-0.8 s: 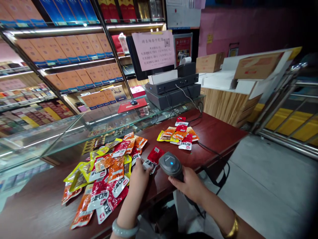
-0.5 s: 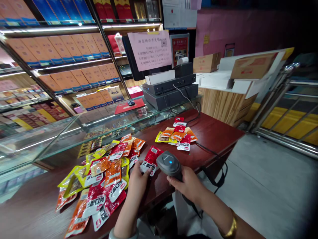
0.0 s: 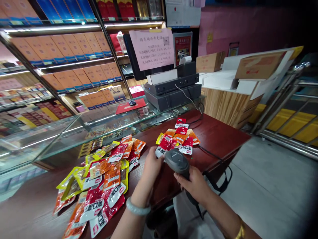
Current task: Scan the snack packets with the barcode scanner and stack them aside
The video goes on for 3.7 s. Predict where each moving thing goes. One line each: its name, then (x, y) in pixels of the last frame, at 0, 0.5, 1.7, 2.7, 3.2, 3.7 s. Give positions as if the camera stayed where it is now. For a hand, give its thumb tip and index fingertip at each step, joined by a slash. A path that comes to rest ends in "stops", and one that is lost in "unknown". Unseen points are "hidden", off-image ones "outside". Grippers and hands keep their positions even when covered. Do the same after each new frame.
gray handheld barcode scanner: (177, 163) hidden (171, 166) (183, 161) (175, 165) (173, 167)
red and white snack packet: (165, 145) (189, 139) stops
orange snack packet: (139, 146) hidden (155, 159) (164, 137) (168, 127) (168, 127)
left hand: (163, 155)/(162, 150) (150, 144)/(144, 136) (150, 163)/(147, 163) unknown

